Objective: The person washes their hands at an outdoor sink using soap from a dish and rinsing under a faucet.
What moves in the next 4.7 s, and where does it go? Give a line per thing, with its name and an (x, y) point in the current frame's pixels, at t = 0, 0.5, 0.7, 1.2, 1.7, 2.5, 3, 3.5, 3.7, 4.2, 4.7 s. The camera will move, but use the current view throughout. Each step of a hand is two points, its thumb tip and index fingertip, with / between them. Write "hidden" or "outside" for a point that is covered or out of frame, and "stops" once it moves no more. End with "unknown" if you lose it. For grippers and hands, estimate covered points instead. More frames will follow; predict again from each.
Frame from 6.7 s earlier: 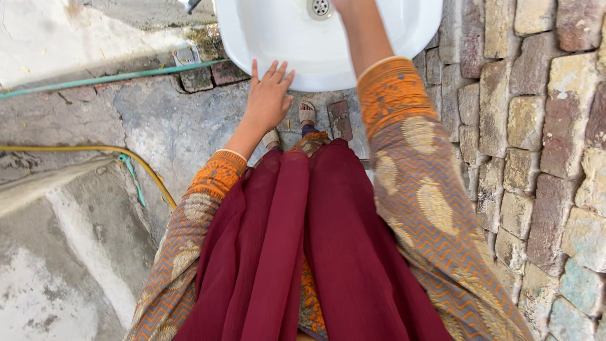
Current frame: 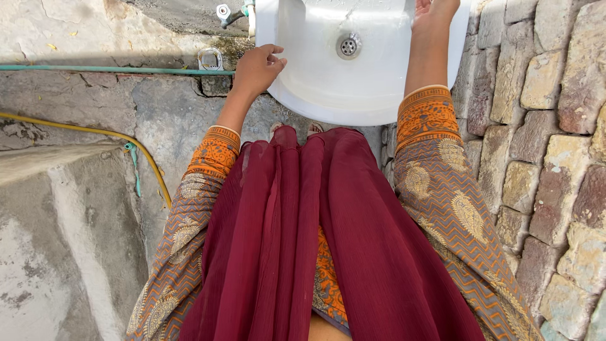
left hand: (284, 61)/(280, 50) (283, 70)/(277, 60) (284, 73)/(277, 63) (289, 73)/(282, 63) (307, 62)/(303, 49) (274, 52)/(268, 42) outside outside outside outside outside

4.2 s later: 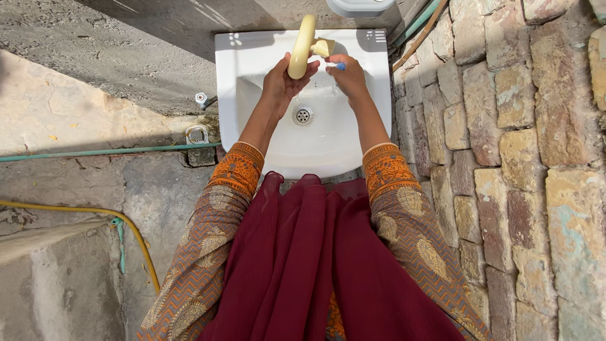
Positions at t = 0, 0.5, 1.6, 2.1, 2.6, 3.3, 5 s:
blue mesh scrubber: (340, 66) (306, 92) (308, 91) (304, 93) (300, 93) (303, 91) (304, 102)
white oval soap bar: hidden hidden hidden (386, 100) (359, 75) hidden (343, 56)
grey plastic soap dish: (361, 4) (361, 4) (361, 4) hidden hidden (358, 8) outside
left hand: (287, 56)/(308, 57) (299, 68)/(306, 68) (303, 82)/(306, 76) (301, 87)/(304, 80) (298, 87)/(299, 78) (299, 84)/(301, 78) (298, 89)/(299, 83)
right hand: (331, 69)/(325, 61) (307, 78)/(303, 75) unknown

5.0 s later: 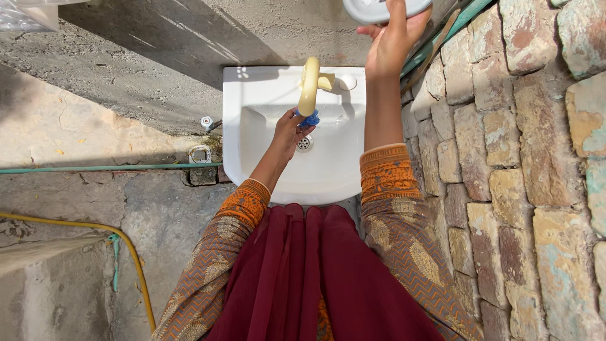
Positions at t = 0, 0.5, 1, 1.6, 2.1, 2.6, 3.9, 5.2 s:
blue mesh scrubber: (309, 119) (295, 119) (277, 135) (276, 130) (276, 131) (275, 132) (275, 127) (231, 91)
white oval soap bar: (347, 81) (347, 81) (347, 81) (347, 81) (347, 81) (347, 81) (341, 64) (328, 70)
grey plastic soap dish: (381, 8) (339, 118) (296, 116) (293, 117) (295, 118) (295, 115) (297, 112) (269, 84)
left hand: (304, 107)/(305, 101) (289, 114)/(298, 105) (286, 121)/(284, 122) (286, 115)/(285, 114) (285, 113)/(284, 114) (281, 114)/(280, 115) (285, 111)/(284, 112) (238, 82)/(229, 82)
right hand: (387, 13)/outside (344, 119)/(351, 117) (306, 114)/(309, 111) (290, 128)/(289, 119) (304, 110)/(303, 107) (365, 78)/(365, 70) (344, 63)/(346, 56) (337, 82)/(333, 70)

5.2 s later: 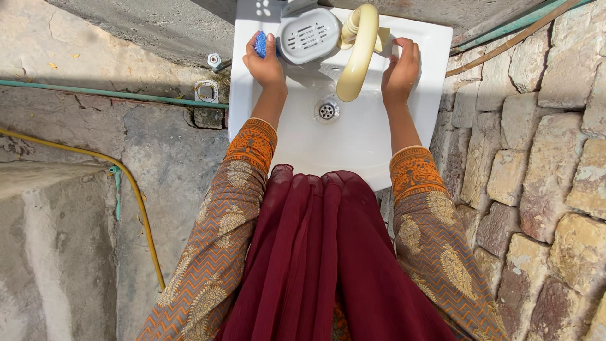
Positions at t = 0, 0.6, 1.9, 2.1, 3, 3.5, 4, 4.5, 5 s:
blue mesh scrubber: (260, 45) (270, 103) (253, 105) (254, 112) stops
white oval soap bar: (397, 49) hidden (341, 132) (335, 137) (381, 130) (371, 131) (336, 134) (328, 143) (324, 142)
left hand: (272, 35)/(260, 32) (278, 92)/(267, 85) (265, 101)/(260, 81) (307, 112)/(305, 92) unknown
right hand: (396, 60)/(396, 44) (343, 90)/(348, 84) (343, 110)/(337, 112) (334, 116)/(328, 106) (396, 116)/(386, 105) (385, 118)/(374, 103) (353, 123)/(338, 119) (329, 132)/(319, 122) (285, 163)/(275, 120)

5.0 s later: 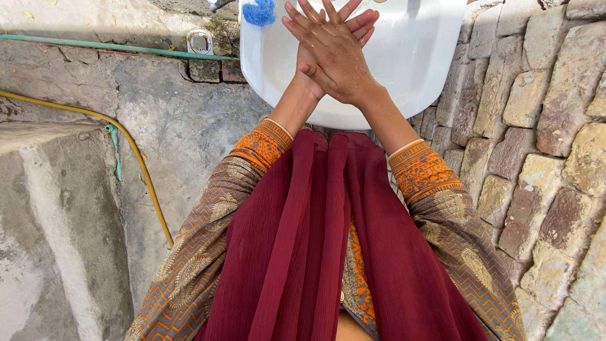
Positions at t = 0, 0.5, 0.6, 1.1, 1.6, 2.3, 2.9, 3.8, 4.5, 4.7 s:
white oval soap bar: (337, 50) (332, 48) (331, 47) (321, 39) (320, 33) hidden hidden (330, 41) (331, 51) (325, 23)
left hand: (312, 9)/outside (316, 5)/outside (316, 0)/outside outside outside outside outside outside outside outside
right hand: (300, 62)/(284, 16) (314, 27)/(312, 0) (344, 6)/outside (338, 35)/(322, 14) (331, 41)/(314, 21) unknown

